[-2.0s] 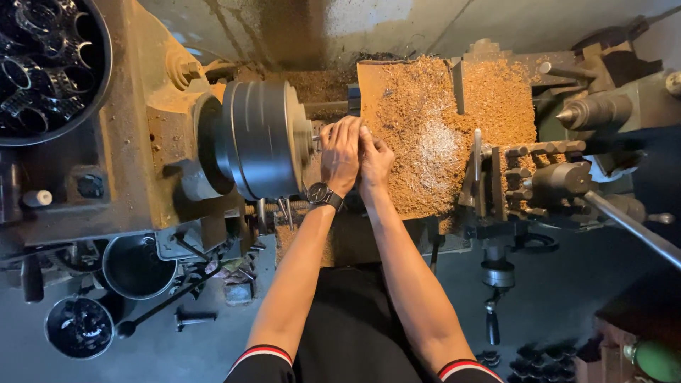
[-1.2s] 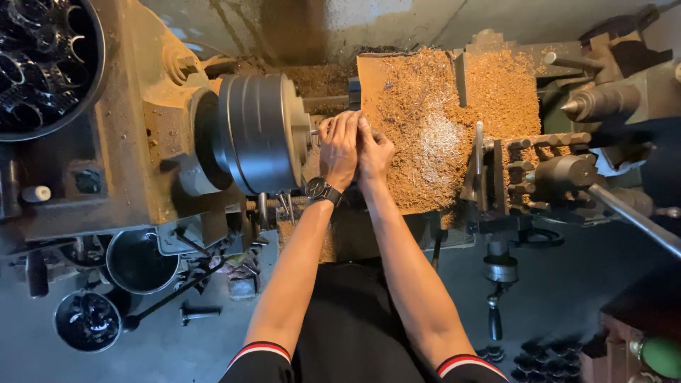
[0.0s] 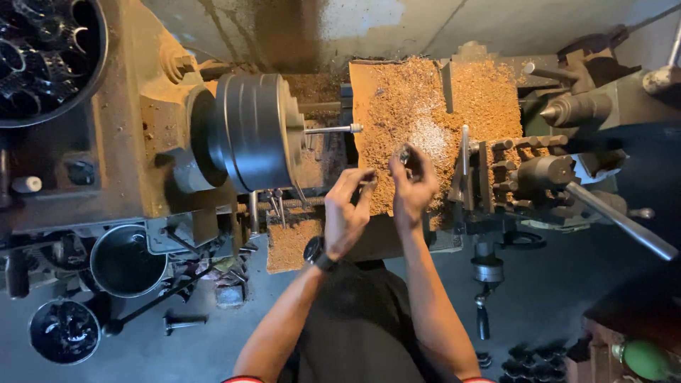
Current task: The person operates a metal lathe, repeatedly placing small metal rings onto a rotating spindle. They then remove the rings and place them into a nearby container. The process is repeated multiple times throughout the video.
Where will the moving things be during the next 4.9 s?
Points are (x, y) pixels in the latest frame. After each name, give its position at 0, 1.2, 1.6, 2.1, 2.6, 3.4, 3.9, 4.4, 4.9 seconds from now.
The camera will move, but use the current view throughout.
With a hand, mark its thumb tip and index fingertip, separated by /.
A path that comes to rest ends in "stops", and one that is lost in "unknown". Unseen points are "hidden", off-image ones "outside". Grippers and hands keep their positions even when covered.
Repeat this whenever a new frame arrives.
small slotted metal ring: (405, 156) (387, 195) (365, 229) hidden hidden hidden hidden hidden hidden
small slotted metal ring: hidden hidden hidden hidden hidden hidden (288, 196) (378, 202) (380, 134)
left hand: (371, 185)/(370, 169) (380, 204)/(376, 185) (360, 251)/(358, 234) (182, 283)/(164, 282) (87, 321)/(75, 326) outside (283, 203)/(282, 186) (371, 203)/(370, 200) (371, 156)/(357, 126)
right hand: (396, 158)/(406, 146) (395, 218)/(401, 189) (381, 244)/(374, 224) (291, 279)/(279, 281) (315, 242)/(311, 238) (379, 224)/(380, 204) (378, 221)/(376, 203) (377, 214)/(376, 194) (380, 136)/(379, 128)

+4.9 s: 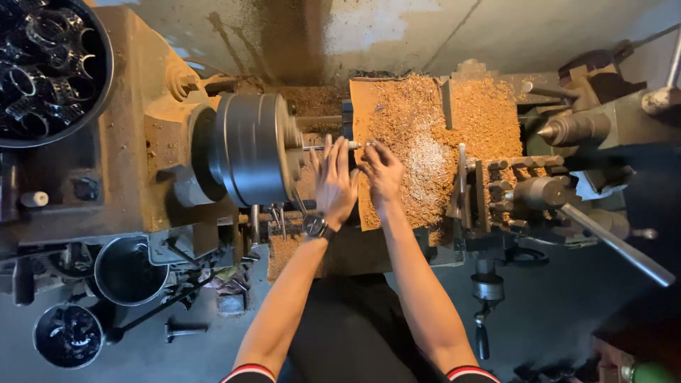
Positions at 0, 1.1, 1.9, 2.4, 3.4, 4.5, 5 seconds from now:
small slotted metal ring: (369, 146) (355, 135) stops
left hand: (358, 168)/(344, 139) (352, 142)/(352, 127) stops
right hand: (369, 148)/(369, 140) (358, 140)/(352, 144) stops

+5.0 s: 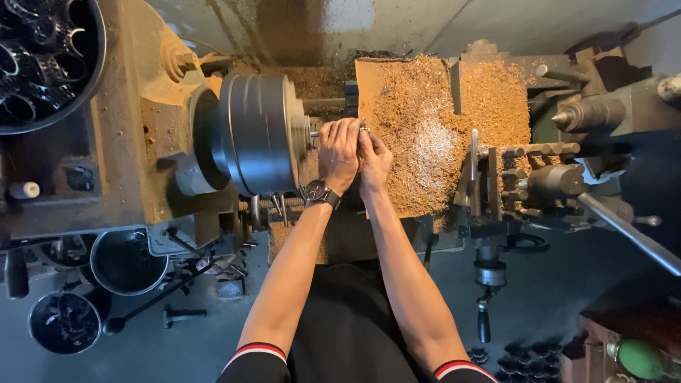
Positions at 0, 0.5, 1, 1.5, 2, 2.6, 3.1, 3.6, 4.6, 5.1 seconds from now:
small slotted metal ring: (363, 129) (362, 124) (361, 123) (360, 123) (362, 130) (400, 171) (389, 192) (379, 186) (361, 129) (364, 126)
left hand: (360, 133)/(359, 118) (359, 133)/(357, 117) (358, 131)/(357, 115) (356, 132)/(357, 116) (358, 137)/(358, 121) (364, 189)/(363, 174) (369, 197)/(376, 190) (368, 200)/(366, 183) (356, 133)/(356, 118) (359, 132)/(360, 118)
right hand: (365, 133)/(359, 132) (366, 131)/(357, 132) (365, 129)/(357, 134) (364, 128)/(357, 136) (366, 134)/(360, 131) (390, 174)/(401, 160) (382, 202)/(398, 181) (378, 194)/(382, 183) (363, 134)/(359, 126) (366, 131)/(358, 126)

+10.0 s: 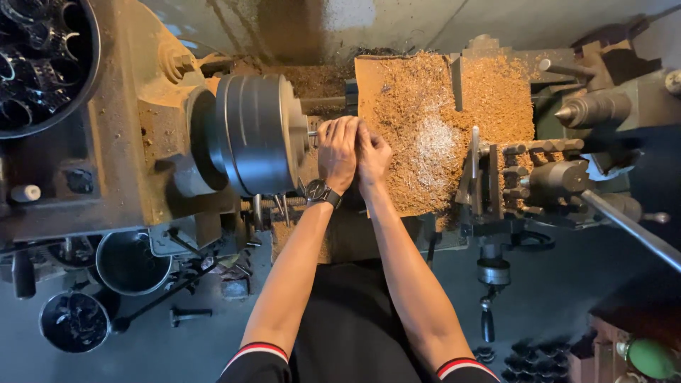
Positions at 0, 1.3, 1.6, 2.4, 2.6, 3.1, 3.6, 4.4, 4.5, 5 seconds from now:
small slotted metal ring: (361, 122) (392, 193) (392, 204) (384, 211) (355, 229) hidden hidden hidden hidden hidden
small slotted metal ring: hidden hidden hidden hidden hidden hidden hidden hidden (196, 189) (383, 192)
left hand: (357, 131)/(357, 117) (376, 203)/(378, 192) (381, 211)/(382, 198) (375, 218)/(378, 208) (350, 242)/(351, 233) (187, 272)/(173, 273) outside (9, 116)/outside (180, 212)/(166, 177) (377, 207)/(366, 176)
right hand: (364, 127)/(355, 132) (389, 202)/(404, 181) (388, 215)/(401, 192) (391, 224)/(398, 206) (388, 228)/(393, 213) (306, 281)/(297, 277) (340, 246)/(333, 232) (374, 238)/(370, 228) (366, 233)/(362, 222) (408, 202)/(398, 188)

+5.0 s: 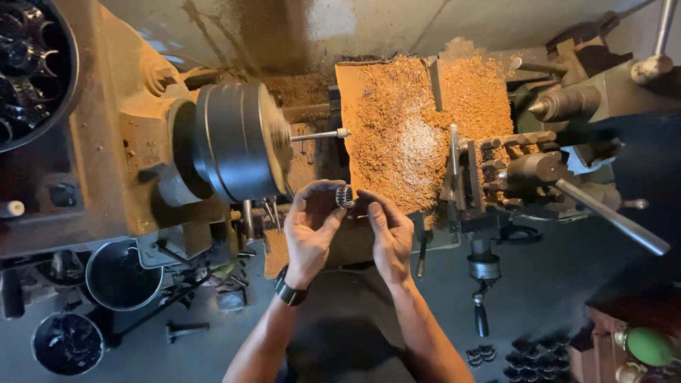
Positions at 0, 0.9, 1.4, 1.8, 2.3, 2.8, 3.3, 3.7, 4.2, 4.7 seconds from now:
small slotted metal ring: (345, 197) (345, 131) stops
left hand: (341, 211)/(327, 182) (338, 142)/(340, 122) (340, 133)/(339, 118) stops
right hand: (371, 205)/(362, 193) (348, 135)/(344, 128) (348, 134)/(342, 134) stops

